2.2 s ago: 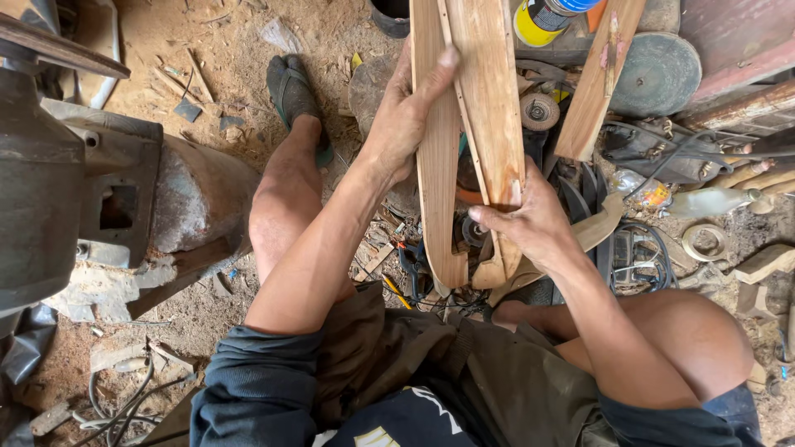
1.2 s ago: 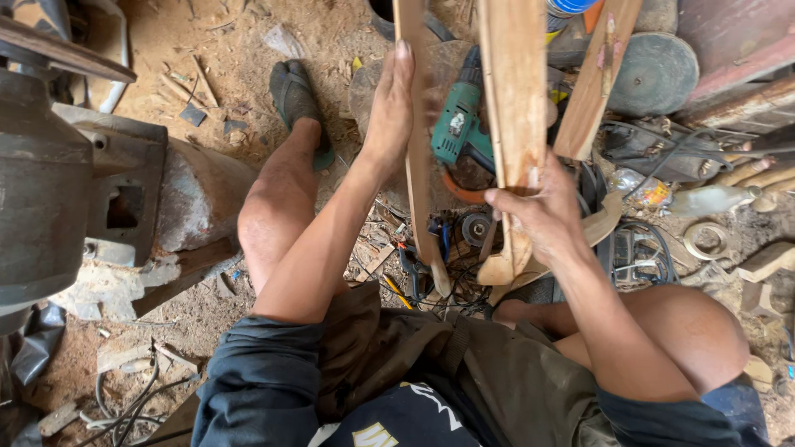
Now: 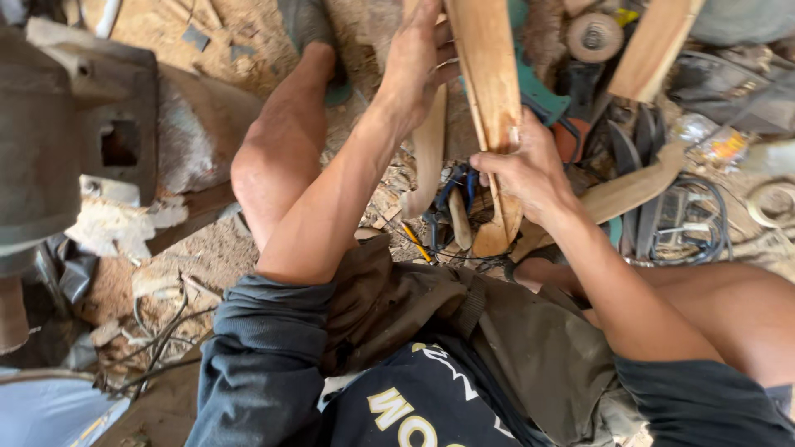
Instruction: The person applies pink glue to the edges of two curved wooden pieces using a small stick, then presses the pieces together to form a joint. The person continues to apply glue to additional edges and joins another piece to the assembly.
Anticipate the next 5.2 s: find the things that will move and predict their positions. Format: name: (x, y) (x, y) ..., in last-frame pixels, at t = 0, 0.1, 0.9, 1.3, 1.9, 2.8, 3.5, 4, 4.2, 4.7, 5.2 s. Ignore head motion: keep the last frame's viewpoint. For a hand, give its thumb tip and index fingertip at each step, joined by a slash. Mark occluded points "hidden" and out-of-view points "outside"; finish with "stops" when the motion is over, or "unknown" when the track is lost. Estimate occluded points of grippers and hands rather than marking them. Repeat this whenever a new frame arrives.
curved wooden piece with raised rim: (488, 81) (510, 117) (528, 181) (527, 188) stops
thin metal strip: hidden hidden hidden (414, 171) (427, 185) (451, 211) (587, 273) (633, 326) (618, 311) (614, 271) (574, 248)
blue-handled pliers: (460, 186) (460, 186) (460, 186) (460, 186) (460, 186) (547, 336) outside outside outside outside (788, 309)
left hand: (425, 0)/(453, 1) (454, 18)/(483, 28) (437, 189)/(433, 167) (437, 189)/(433, 183) (399, 186)/(400, 183) (460, 249)/(466, 243) (530, 317)/(540, 308) (515, 327)/(523, 313) (503, 314)/(514, 304) (508, 275)/(531, 259) (451, 254)/(485, 239)
right hand: (470, 157)/(484, 106) (492, 190)/(502, 129) (508, 214)/(545, 187) (520, 232)/(548, 215) (510, 286)/(516, 290) (532, 307)/(546, 309) (662, 393)/(656, 352) (736, 378)/(743, 331) (740, 365)/(750, 318) (772, 322)/(773, 287) (730, 307)/(728, 270)

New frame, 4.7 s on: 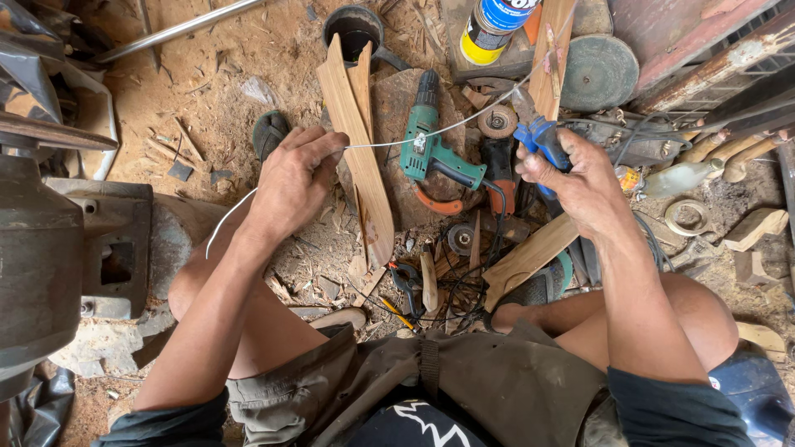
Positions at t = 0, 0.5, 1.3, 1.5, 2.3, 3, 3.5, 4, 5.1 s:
thin metal strip: (404, 142) (370, 129) (340, 57) (342, 57) outside outside outside outside outside
blue-handled pliers: (534, 137) (503, 133) (484, 126) (494, 129) (403, 214) stops
left hand: (334, 160)/(345, 144) (290, 150)/(304, 130) (525, 49)/(524, 44) (523, 43)/(521, 40) outside outside outside outside/(366, 4) outside
right hand: (527, 161)/(524, 142) (489, 152)/(487, 134) (466, 123)/(496, 100) (475, 115)/(498, 106) (466, 61)/(454, 63) outside unknown

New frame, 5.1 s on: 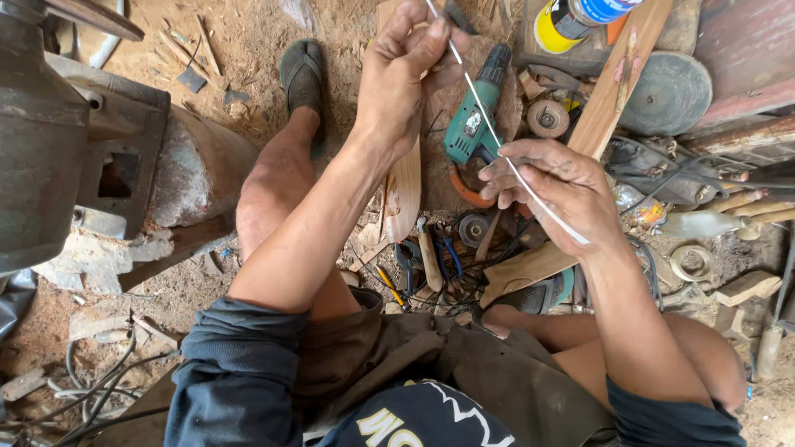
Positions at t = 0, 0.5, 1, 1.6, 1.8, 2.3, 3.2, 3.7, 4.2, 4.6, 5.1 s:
flat curved wooden piece: (404, 180) (404, 180) (404, 180) (404, 180) (404, 180) (404, 180) (394, 140) (401, 138) (407, 98) stops
curved wooden piece with raised rim: (429, 52) (429, 52) (429, 52) (429, 52) (429, 52) (429, 52) (419, 136) (464, 145) (400, 127) (407, 113) (424, 119)
thin metal strip: (494, 134) (514, 143) (500, 158) (502, 182) (521, 228) (526, 239) hidden hidden hidden hidden hidden
wooden board with pink glue: (620, 77) (620, 77) (620, 77) (620, 77) (620, 77) (620, 77) (620, 77) (620, 77) (609, 117) (626, 101) (577, 132)
small glue stick: (626, 72) (626, 72) (626, 72) (626, 72) (626, 72) (626, 72) (626, 72) (626, 72) (626, 72) (640, 90) (597, 121)
left hand: (440, 32)/(446, 27) (502, 105)/(517, 80) (481, 88)/(497, 96) (485, 119)/(497, 123) (497, 138)/(512, 140) (489, 196)/(487, 159) (394, 163)/(389, 143) (393, 140)/(375, 132) (429, 64)/(460, 85) (431, 28)/(458, 46) (460, 124)/(425, 74)
right hand: (526, 169)/(511, 141) (516, 160)/(501, 159) (499, 164)/(486, 165) (501, 181)/(489, 185) (512, 187)/(500, 189) (523, 204)/(513, 193) (413, 237)/(411, 242) (484, 249)/(477, 240) (610, 134)/(642, 129) (635, 114)/(626, 127) (578, 178)/(566, 185)

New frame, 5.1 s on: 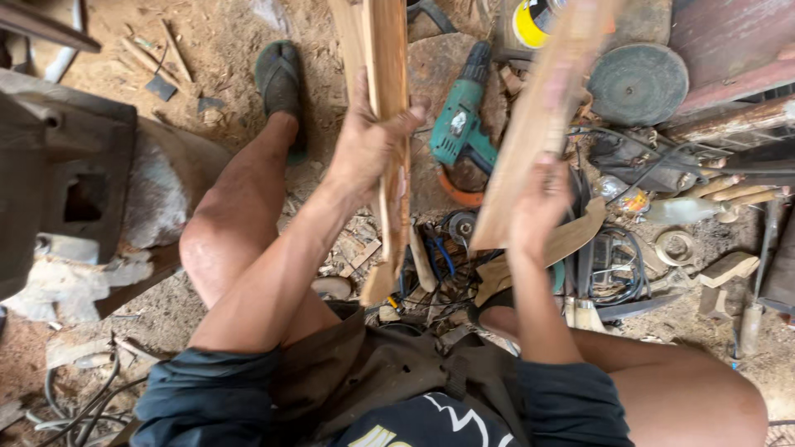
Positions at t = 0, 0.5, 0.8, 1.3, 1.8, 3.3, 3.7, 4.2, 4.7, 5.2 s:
curved wooden piece with raised rim: (389, 112) (379, 124) (388, 125) (383, 125) (392, 127) (471, 69) (461, 67) stops
wooden board with pink glue: (543, 118) (410, 141) outside stops
small glue stick: (562, 106) (388, 140) (402, 163) (406, 186) (408, 188) hidden hidden hidden hidden (513, 44)
left hand: (419, 115)/(379, 63) (414, 163)/(385, 112) (412, 164)/(373, 114) (402, 158)/(382, 121) (397, 171)/(382, 139) (462, 53)/(467, 15) (458, 45)/(454, 2) (460, 46)/(463, 3) (453, 32)/outside (454, 34)/outside
right hand: (547, 165)/(536, 173) (435, 173)/(444, 150) (475, 173)/(479, 153) (453, 195)/(458, 184) (458, 196)/(457, 188) (562, 127)/(565, 98) (572, 123)/(578, 99) (559, 126)/(563, 108) (556, 142)/(556, 121) (522, 155)/(526, 132)

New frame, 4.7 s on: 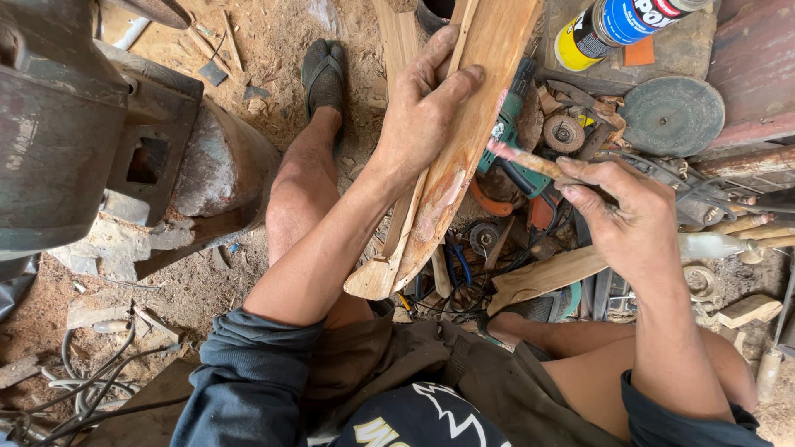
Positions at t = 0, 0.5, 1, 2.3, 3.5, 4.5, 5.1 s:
curved wooden piece with raised rim: (475, 114) (475, 111) (477, 109) (487, 109) (499, 98) (493, 100) (476, 120)
small glue stick: (530, 161) (513, 155) (525, 151) (563, 129) (566, 110) (593, 86) (529, 139)
left hand: (476, 75)/(476, 26) (477, 75)/(480, 37) (479, 70)/(487, 24) (488, 73)/(496, 32) (496, 72)/(475, 27) (492, 69)/(487, 18) (478, 67)/(472, 21)
right hand: (567, 188)/(568, 167) (532, 194)/(538, 173) (559, 181)/(555, 165) (581, 159)/(604, 147) (624, 144)/(615, 117) (608, 131)/(623, 94) (584, 164)/(561, 134)

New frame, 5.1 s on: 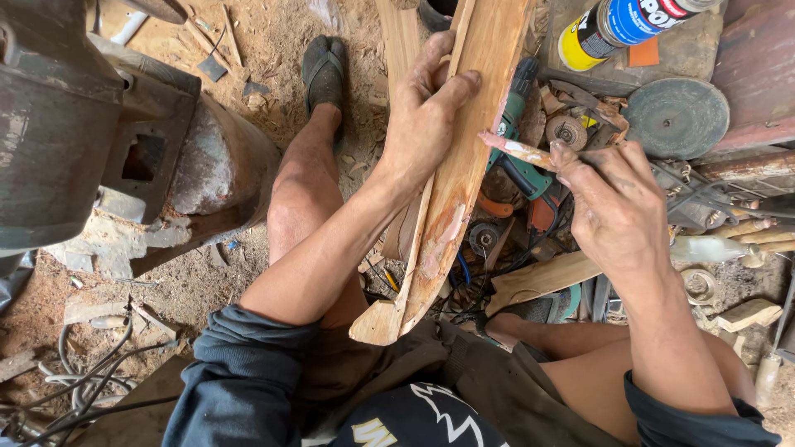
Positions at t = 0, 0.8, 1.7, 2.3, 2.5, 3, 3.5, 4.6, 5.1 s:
curved wooden piece with raised rim: (470, 130) (458, 118) (415, 122) (415, 139) (410, 146) (405, 132) (415, 108) (427, 123) (428, 132)
small glue stick: (522, 151) (512, 158) (479, 166) (447, 176) (455, 173) (463, 173) (474, 194) (479, 223) (476, 224)
left hand: (471, 78)/(466, 30) (456, 60)/(450, 11) (403, 33)/(399, 26) (413, 94)/(404, 75) (413, 118)/(400, 95) (398, 106)/(390, 86) (390, 30)/(401, 2) (409, 32)/(438, 54) (413, 31)/(443, 60)
right hand: (577, 178)/(554, 147) (541, 195)/(542, 182) (497, 191)/(501, 181) (467, 204)/(465, 195) (464, 197)/(468, 193) (473, 192)/(470, 189) (499, 224)/(503, 204) (507, 249)/(512, 232) (512, 249)/(515, 236)

